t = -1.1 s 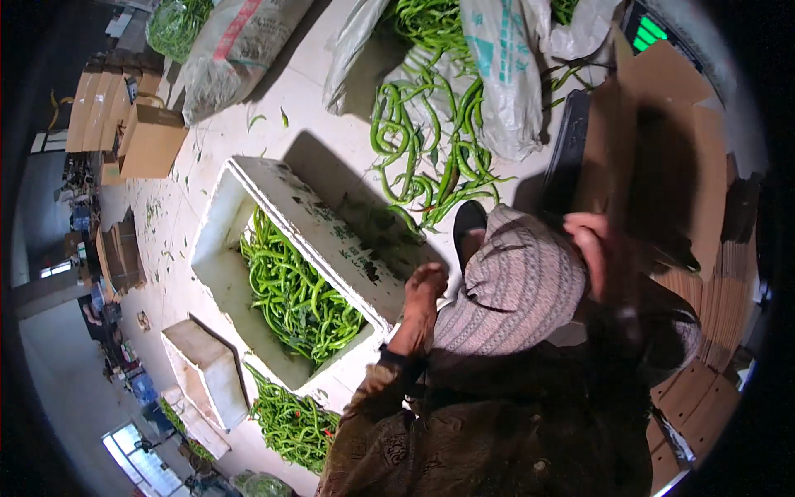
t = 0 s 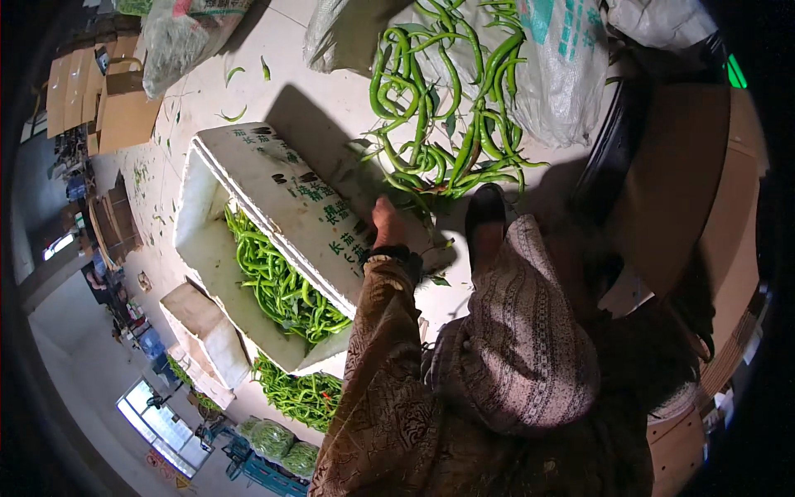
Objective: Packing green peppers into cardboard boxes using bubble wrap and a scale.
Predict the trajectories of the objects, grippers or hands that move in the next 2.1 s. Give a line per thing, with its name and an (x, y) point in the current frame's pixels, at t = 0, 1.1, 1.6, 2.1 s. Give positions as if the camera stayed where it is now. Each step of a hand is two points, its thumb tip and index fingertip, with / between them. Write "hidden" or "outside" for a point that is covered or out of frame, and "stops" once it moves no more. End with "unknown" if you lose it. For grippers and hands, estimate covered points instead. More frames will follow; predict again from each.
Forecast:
bunch of green peppers: (397, 93) (397, 93) (415, 82) (441, 94)
left hand: (394, 202)/(390, 201) (482, 177)/(477, 156) (423, 120)/(404, 109) (455, 114)/(439, 112)
right hand: (544, 238)/(545, 229) (534, 199)/(541, 196) (516, 196)/(520, 193) (540, 215)/(537, 215)

